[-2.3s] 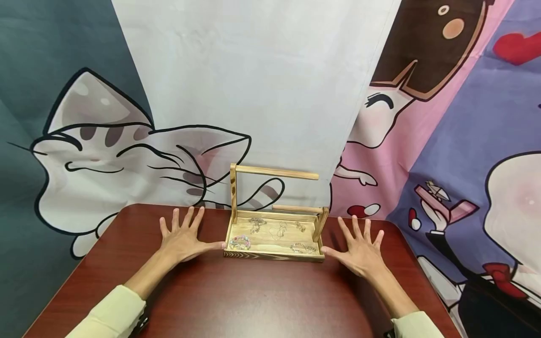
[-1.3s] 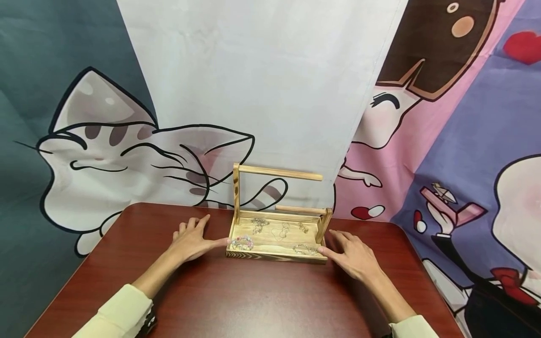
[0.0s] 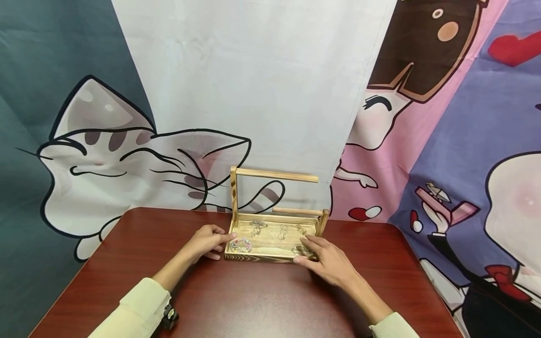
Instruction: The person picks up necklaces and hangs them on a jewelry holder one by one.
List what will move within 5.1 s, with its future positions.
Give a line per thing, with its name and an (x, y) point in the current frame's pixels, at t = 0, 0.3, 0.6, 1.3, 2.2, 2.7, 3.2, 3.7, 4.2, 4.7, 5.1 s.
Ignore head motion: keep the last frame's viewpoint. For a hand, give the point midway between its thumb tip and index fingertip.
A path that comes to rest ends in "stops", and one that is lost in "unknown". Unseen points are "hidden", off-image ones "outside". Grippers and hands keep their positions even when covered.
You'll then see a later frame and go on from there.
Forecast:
right hand: (298, 250) (290, 251) (284, 250) (279, 244) (280, 240) (279, 242) (281, 239) (280, 234) (276, 230) (278, 233) (283, 229)

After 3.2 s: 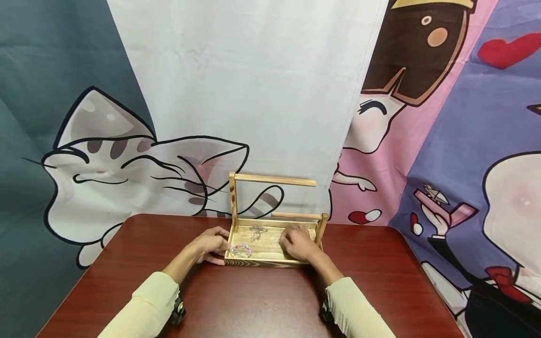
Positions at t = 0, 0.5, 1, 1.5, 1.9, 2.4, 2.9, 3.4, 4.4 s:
thin silver chain necklace: hidden hidden (278, 240) (277, 241) (280, 241) (283, 241) (281, 242) (282, 240) (290, 235)
right hand: (281, 243) (280, 238) (276, 235) (277, 237) (282, 233) (285, 233) (278, 233) (274, 225) (284, 208)

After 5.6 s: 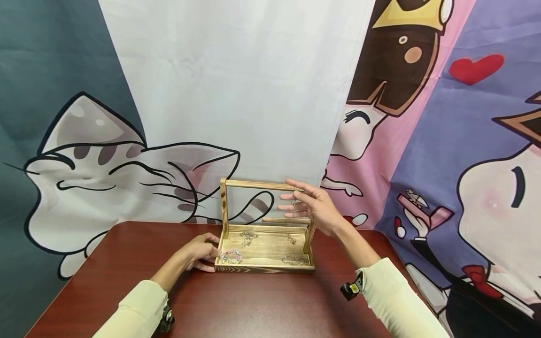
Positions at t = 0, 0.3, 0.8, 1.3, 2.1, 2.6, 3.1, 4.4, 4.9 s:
thin silver chain necklace: (291, 219) (295, 213) (299, 206) (302, 198) (307, 193) (304, 195) (298, 199) (275, 208) (267, 209)
right hand: (289, 187) (293, 180) (298, 168) (304, 156) (310, 150) (305, 153) (297, 160) (272, 173) (262, 174)

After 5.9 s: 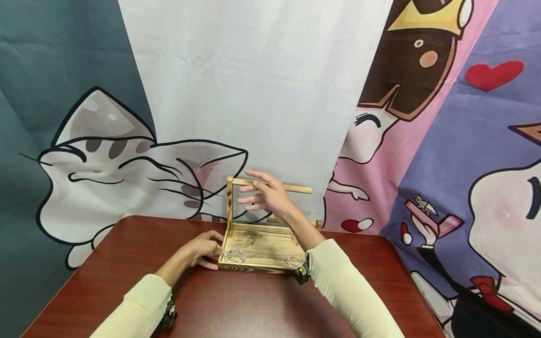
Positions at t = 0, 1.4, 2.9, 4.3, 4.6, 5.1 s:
thin silver chain necklace: (253, 208) (241, 203) stops
dark metal chain necklace with pendant: (253, 238) (253, 238) (253, 238) (256, 237) (259, 239) (266, 242)
right hand: (248, 177) (233, 202) (249, 236) (258, 256) (265, 259) (277, 263)

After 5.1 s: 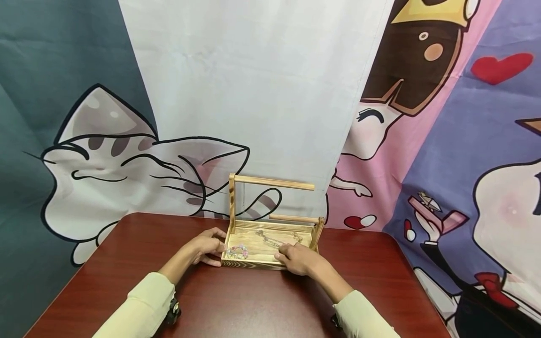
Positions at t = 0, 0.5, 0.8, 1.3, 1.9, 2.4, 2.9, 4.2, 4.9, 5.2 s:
dark metal chain necklace with pendant: (268, 239) (271, 240) (272, 240) (272, 240) (270, 240) (270, 240) (270, 240) (271, 240) (277, 246) (278, 246)
right hand: (279, 260) (281, 260) (281, 257) (282, 248) (280, 242) (282, 245) (280, 242) (276, 237) (267, 223) (270, 215)

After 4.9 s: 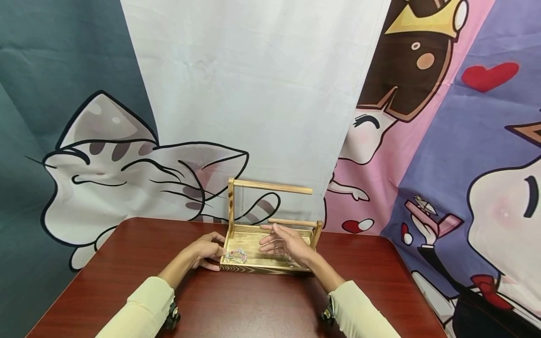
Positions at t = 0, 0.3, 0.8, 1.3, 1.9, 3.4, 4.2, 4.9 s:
dark metal chain necklace with pendant: (276, 250) (277, 250) (278, 248) (279, 246) (288, 236) (309, 199) (308, 200) (294, 204)
right hand: (266, 227) (269, 219) (274, 212) (278, 201) (289, 186) (315, 146) (311, 150) (292, 159)

